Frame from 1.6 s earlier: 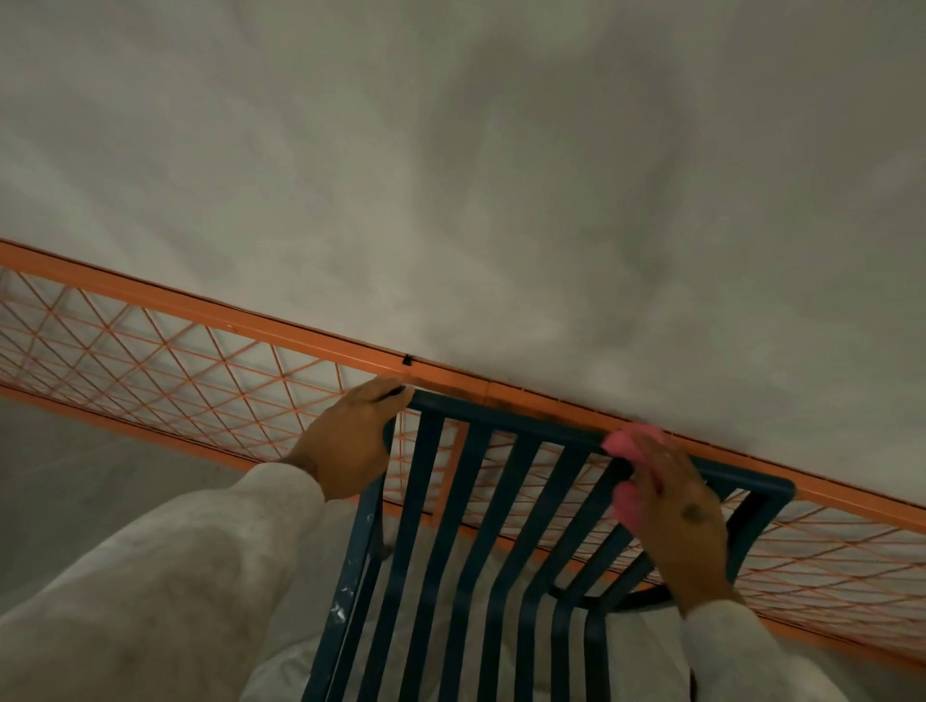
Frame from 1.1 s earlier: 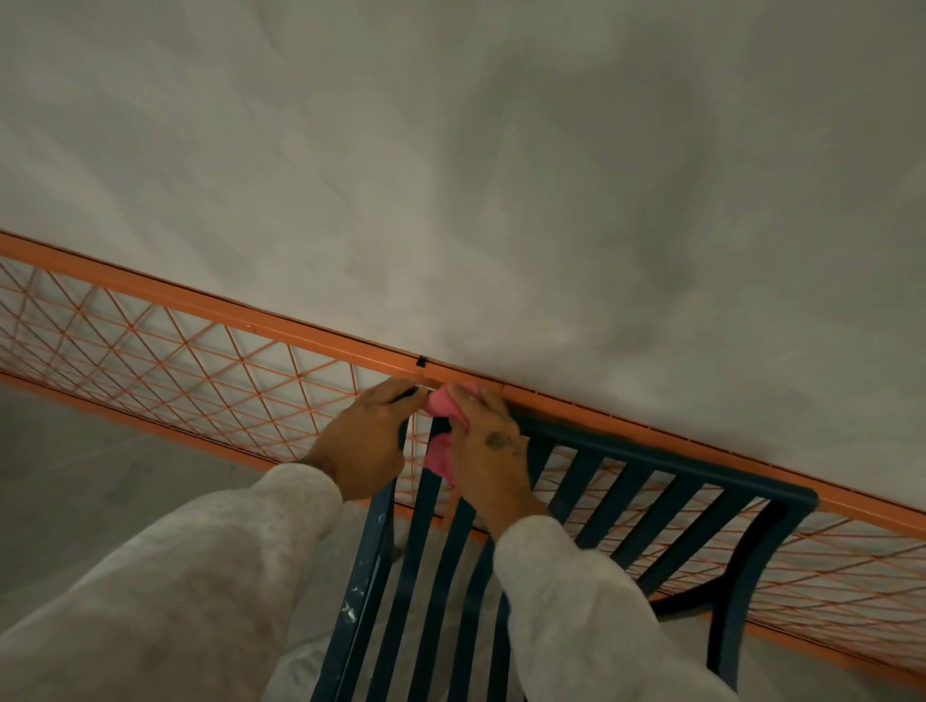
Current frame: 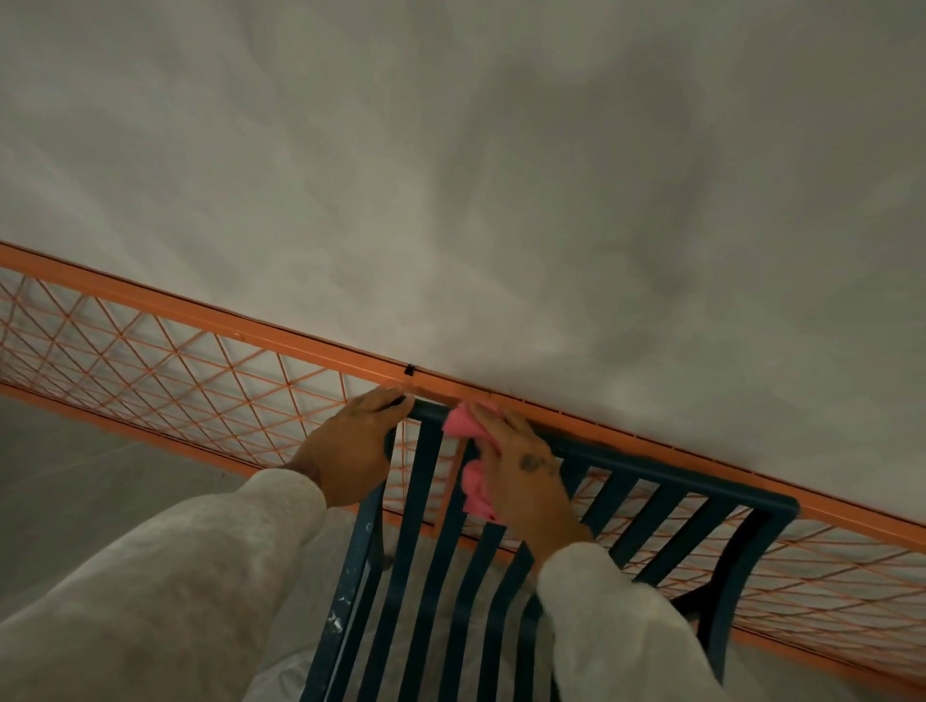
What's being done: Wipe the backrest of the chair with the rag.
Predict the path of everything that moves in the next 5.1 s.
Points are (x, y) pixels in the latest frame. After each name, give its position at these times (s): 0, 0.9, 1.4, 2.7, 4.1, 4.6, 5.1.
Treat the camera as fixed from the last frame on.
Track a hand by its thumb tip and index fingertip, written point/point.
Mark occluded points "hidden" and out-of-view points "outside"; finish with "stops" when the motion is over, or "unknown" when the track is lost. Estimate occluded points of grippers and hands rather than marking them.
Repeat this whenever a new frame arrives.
pink rag: (472, 454) (427, 439) (667, 504) (495, 463) (352, 524) (346, 561) (330, 598)
left hand: (376, 444)/(411, 385) (376, 444)/(413, 384) (376, 445)/(406, 387) (375, 429)/(406, 381) (311, 602)/(321, 548) (282, 683)/(299, 617) outside/(291, 647)
right hand: (481, 458)/(472, 405) (427, 447)/(425, 387) (663, 488)/(660, 455) (508, 448)/(509, 409) (355, 545)/(342, 503) (363, 579)/(333, 554) (336, 615)/(313, 601)

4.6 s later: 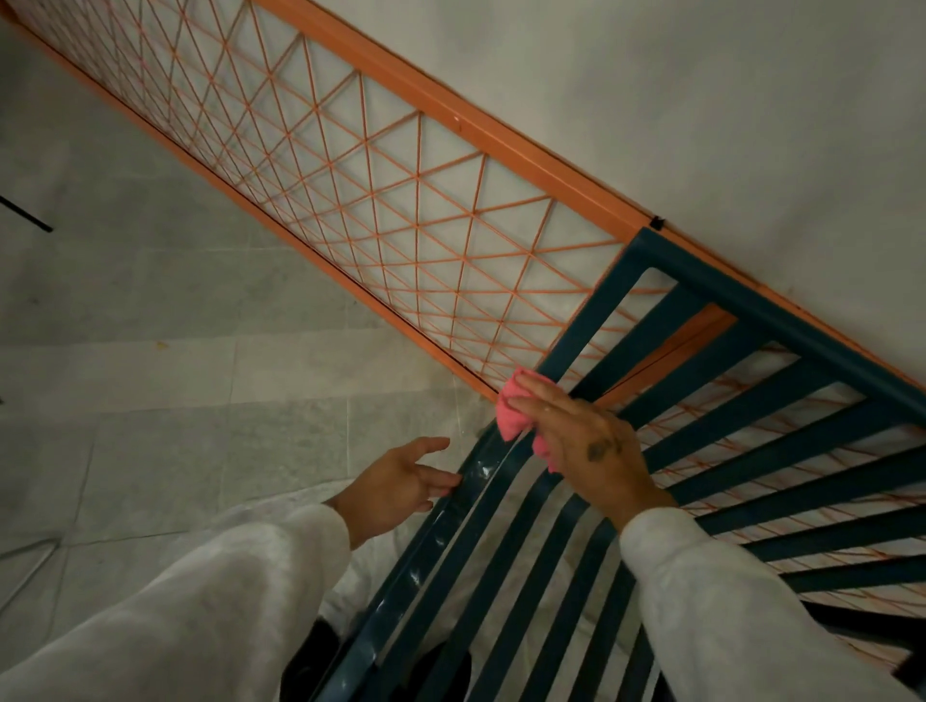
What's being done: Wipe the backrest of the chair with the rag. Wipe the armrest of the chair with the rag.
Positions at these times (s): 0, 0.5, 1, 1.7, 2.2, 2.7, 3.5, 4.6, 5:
pink rag: (521, 412) (501, 443) (516, 458) (492, 493) (466, 496) (456, 469) (436, 561) (344, 701) (340, 676)
left hand: (431, 500)/(450, 448) (419, 523)/(438, 471) (416, 532)/(436, 477) (392, 551)/(416, 493) (353, 606)/(383, 542) (321, 653)/(355, 591) outside/(346, 671) outside outside
right hand: (534, 438)/(510, 401) (503, 461)/(483, 438) (537, 419)/(541, 402) (494, 467)/(499, 434) (467, 487)/(458, 454) (469, 483)/(445, 478) (446, 571)/(429, 522) (376, 691)/(320, 679) (355, 697)/(335, 644)

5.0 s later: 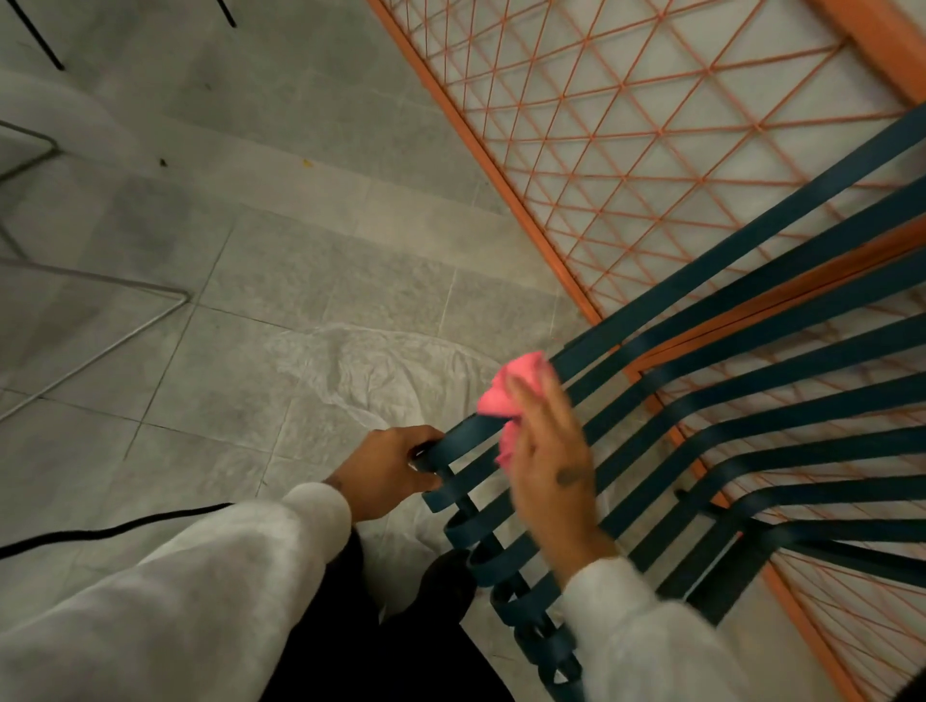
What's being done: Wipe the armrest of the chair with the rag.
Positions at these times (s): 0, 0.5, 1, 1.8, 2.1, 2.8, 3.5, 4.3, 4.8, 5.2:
pink rag: (511, 398) (528, 407) (629, 447) (532, 444) (609, 386) (597, 447) (550, 487) (595, 512) (549, 547) (708, 451)
left hand: (441, 481)/(452, 445) (462, 458)/(477, 415) (571, 485)/(582, 456) (492, 470)/(513, 435) (488, 473)/(508, 439) (497, 495)/(499, 448) (498, 509)/(502, 453) (516, 525)/(521, 468) (530, 526)/(537, 466) (581, 500)/(585, 446)
right hand: (519, 419)/(514, 371) (542, 417)/(526, 371) (641, 419)/(643, 395) (530, 470)/(527, 423) (609, 380)/(600, 370) (608, 433)/(593, 413) (567, 520)/(544, 478) (602, 505)/(589, 476) (551, 575)/(543, 538) (714, 459)/(716, 430)

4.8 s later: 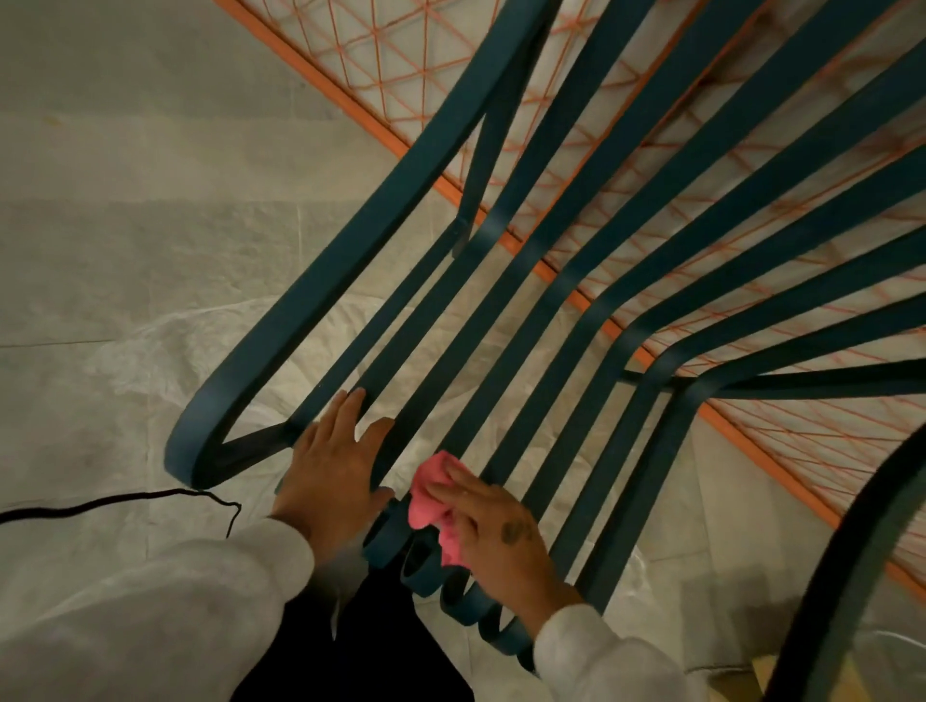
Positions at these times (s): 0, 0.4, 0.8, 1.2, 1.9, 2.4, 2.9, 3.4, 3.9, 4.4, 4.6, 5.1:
pink rag: (434, 501) (596, 325) (536, 390) (527, 330) (458, 344) (467, 263) (569, 364) (591, 442) (641, 430) (684, 430) (636, 509) (618, 442)
left hand: (402, 487)/(395, 412) (459, 434)/(451, 367) (457, 423)/(448, 356) (438, 420)/(430, 351) (431, 424)/(426, 360) (421, 434)/(414, 372) (435, 437)/(446, 372) (469, 471)/(483, 404) (476, 461)/(489, 391) (475, 463)/(489, 394) (470, 469)/(485, 397) (565, 454)/(548, 382)
right hand: (443, 532)/(423, 493) (604, 332)/(600, 297) (549, 369)/(526, 364) (532, 343)/(528, 312) (469, 363)/(457, 325) (472, 284)/(464, 245) (583, 349)/(574, 318) (597, 425)/(586, 397) (643, 422)/(635, 390) (687, 427)/(695, 394) (633, 492)/(646, 472) (635, 443)/(653, 374)

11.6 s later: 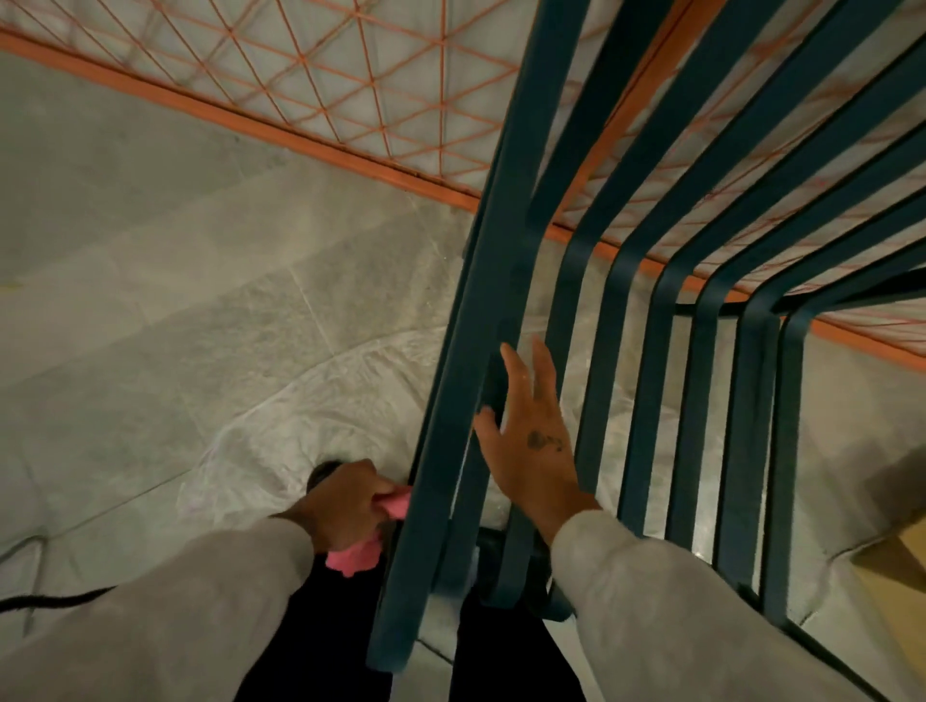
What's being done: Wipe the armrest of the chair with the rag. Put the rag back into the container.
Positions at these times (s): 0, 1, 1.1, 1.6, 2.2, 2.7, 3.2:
pink rag: (368, 533) hidden hidden hidden outside outside (749, 560)

